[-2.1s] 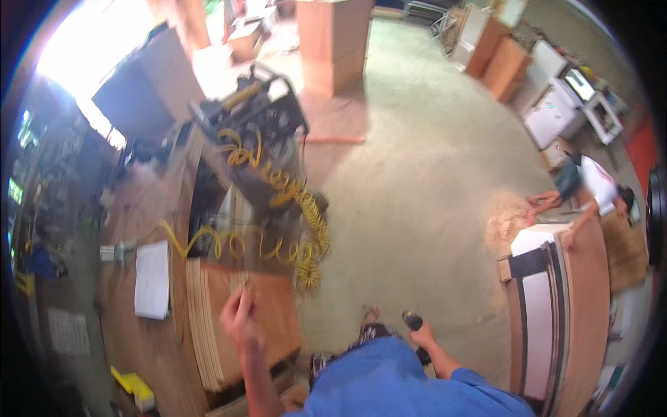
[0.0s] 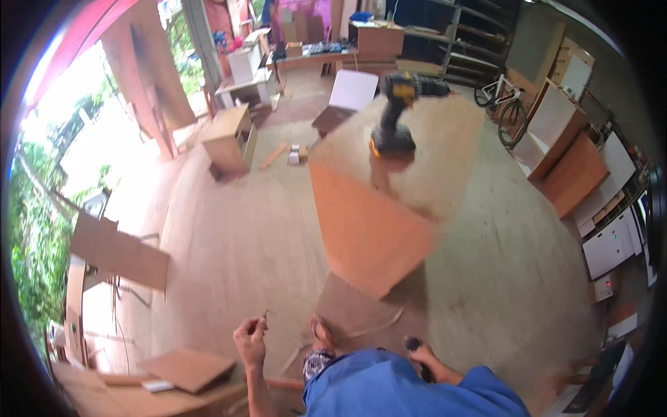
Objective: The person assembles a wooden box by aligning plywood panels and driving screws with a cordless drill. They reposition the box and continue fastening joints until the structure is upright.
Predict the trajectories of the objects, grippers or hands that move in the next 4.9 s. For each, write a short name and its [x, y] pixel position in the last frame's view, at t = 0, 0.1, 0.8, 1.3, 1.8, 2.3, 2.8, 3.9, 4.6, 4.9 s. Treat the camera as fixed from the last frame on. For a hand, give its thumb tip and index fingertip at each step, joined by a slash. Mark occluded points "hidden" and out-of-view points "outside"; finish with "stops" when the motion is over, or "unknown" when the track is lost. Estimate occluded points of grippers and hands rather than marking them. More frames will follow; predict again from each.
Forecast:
grey cordless drill with long black bit: [414, 346] [411, 347] [325, 312] [267, 283] [236, 245] [230, 254] [232, 269] [261, 220] [268, 219] [267, 219]
black screw: [265, 314] [257, 294] hidden hidden hidden [282, 189] [281, 194] [311, 168] stops
left hand: [269, 332]/[271, 332] [254, 292]/[256, 293] [383, 118]/[389, 119] [377, 116]/[382, 117] [336, 106]/[348, 104] [279, 178]/[283, 187] [279, 191]/[284, 200] [305, 169]/[309, 184] stops
right hand: [410, 354]/[414, 340] [402, 353]/[406, 341] [320, 313]/[332, 301] [255, 273]/[267, 284] [231, 238]/[249, 247] [221, 250]/[240, 244] [223, 264]/[247, 261] [257, 220]/[274, 214] stops

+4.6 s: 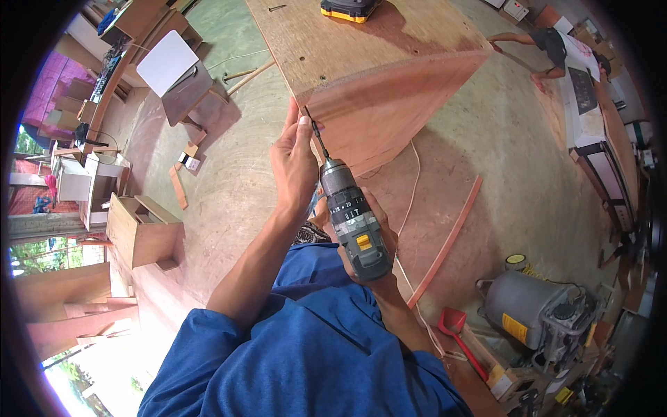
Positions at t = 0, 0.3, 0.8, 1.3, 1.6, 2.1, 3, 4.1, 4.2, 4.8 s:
grey cordless drill with long black bit: [354, 222] [356, 223] [358, 219] [361, 216] [369, 213] [368, 214] [367, 214] [370, 213] [370, 215] [361, 209]
left hand: [303, 119]/[323, 130] [304, 120]/[325, 131] [304, 117]/[326, 123] [302, 119]/[321, 125] [291, 90]/[316, 87] [262, 78]/[296, 72] [274, 27]/[294, 29] [279, 31]/[296, 33] [279, 29]/[296, 30] [281, 30]/[301, 29]
right hand: [339, 234]/[358, 198] [341, 235]/[359, 199] [341, 234]/[352, 200] [346, 232]/[360, 192] [357, 234]/[376, 188] [356, 232]/[373, 189] [355, 227]/[361, 197] [360, 234]/[367, 194] [360, 238]/[360, 200] [352, 224]/[361, 194]

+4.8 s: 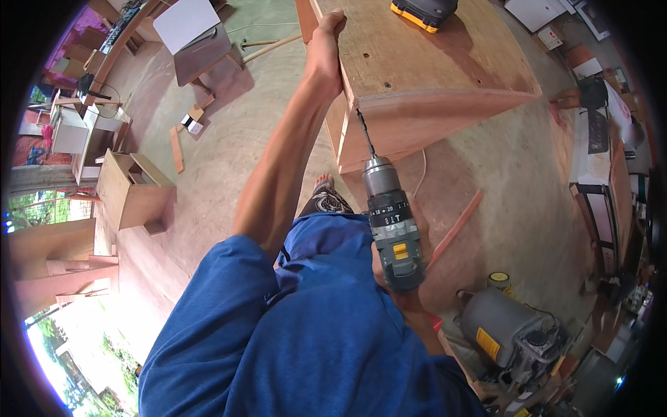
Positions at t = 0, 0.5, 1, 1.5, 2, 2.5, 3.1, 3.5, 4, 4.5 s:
grey cordless drill with long black bit: [392, 226] [389, 220] [393, 218] [401, 222] [451, 264] [411, 289] [358, 317] [370, 314] [367, 310] [359, 322]
left hand: [341, 13]/[357, 17] [339, 14]/[349, 18] [339, 14]/[353, 21] [328, 33]/[354, 38] [374, 107]/[367, 95] [355, 104]/[355, 94] [314, 77]/[339, 62] [308, 68]/[330, 55] [310, 57]/[337, 48] [309, 47]/[336, 44]
right hand: [379, 239]/[394, 211] [379, 223]/[394, 197] [378, 227]/[390, 200] [393, 239]/[407, 208] [444, 277]/[457, 263] [397, 311]/[410, 303] [351, 315]/[369, 312] [364, 311]/[382, 310] [356, 308]/[373, 308] [351, 323]/[368, 320]

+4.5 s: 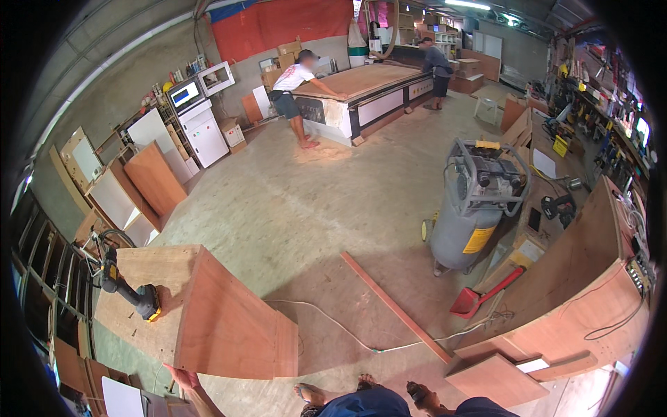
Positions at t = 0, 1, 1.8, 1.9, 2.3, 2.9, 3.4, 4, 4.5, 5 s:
grey cordless drill with long black bit: [417, 392] hidden [404, 390] [405, 392] [408, 395] [411, 395] [402, 392] [329, 416] [267, 407] [217, 392]
left hand: [166, 363]/[169, 349] [156, 362]/[164, 346] [142, 348]/[146, 347] [144, 348]/[148, 348] [147, 354]/[158, 342] [151, 356]/[157, 343] [167, 352]/[172, 352] outside [188, 410]/[188, 409] [101, 330]/[102, 331]
right hand: [415, 400]/[417, 384] [408, 391]/[400, 380] [399, 399]/[404, 384] [399, 401]/[402, 385] [403, 404]/[409, 388] [405, 404]/[411, 388] [403, 405]/[403, 397] outside [263, 410]/[267, 405] [214, 397]/[219, 385]

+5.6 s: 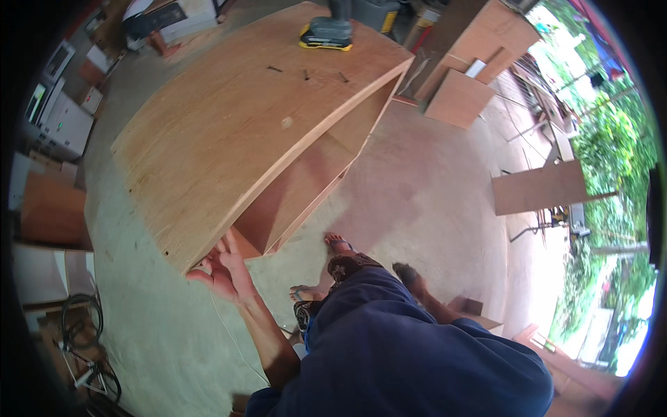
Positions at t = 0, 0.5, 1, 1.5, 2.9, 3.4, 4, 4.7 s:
grey cordless drill with long black bit: [406, 274] [420, 247] [431, 221] hidden [340, 313] [285, 326] [209, 341] [192, 356]
black screw: [343, 76] [343, 76] [325, 81] hidden hidden hidden hidden hidden
left hand: [187, 273]/[198, 259] [331, 233]/[339, 215] [328, 75]/[317, 78] [366, 234]/[369, 233] [221, 274]/[215, 273] [179, 292]/[175, 293] [148, 228]/[153, 232] [233, 251]/[231, 236]
right hand: [404, 280]/[406, 269] [417, 301]/[416, 298] [428, 229]/[430, 225] [416, 256]/[408, 245] [333, 312]/[333, 308] [275, 329]/[296, 324] [201, 344]/[220, 344] [185, 357]/[202, 360]

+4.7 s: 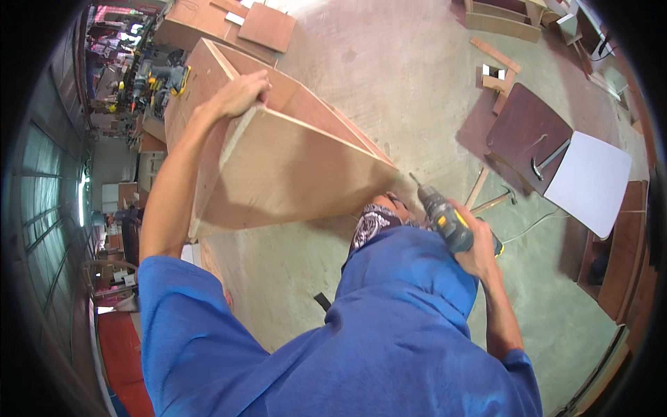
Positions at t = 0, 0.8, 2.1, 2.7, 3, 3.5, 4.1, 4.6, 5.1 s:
grey cordless drill with long black bit: [446, 220] [384, 190] [328, 187] [324, 184] [331, 183] [331, 179] [323, 185] [331, 196] [324, 200]
black screw: hidden [289, 144] [280, 120] [280, 120] [286, 119] [295, 117] [270, 117] [288, 122] [287, 133]
left hand: [265, 85]/[261, 93] [273, 142]/[284, 136] [276, 123]/[287, 121] [276, 120]/[289, 120] [282, 119]/[298, 116] [284, 115]/[301, 116] [294, 109]/[297, 98] [288, 118]/[289, 130] [277, 120]/[274, 131]
right hand: [450, 238]/[449, 200] [383, 226]/[373, 162] [328, 208]/[324, 150] [326, 207]/[322, 148] [326, 201]/[329, 148] [327, 200]/[336, 147] [321, 209]/[321, 155] [334, 212]/[335, 168] [322, 218]/[333, 178]

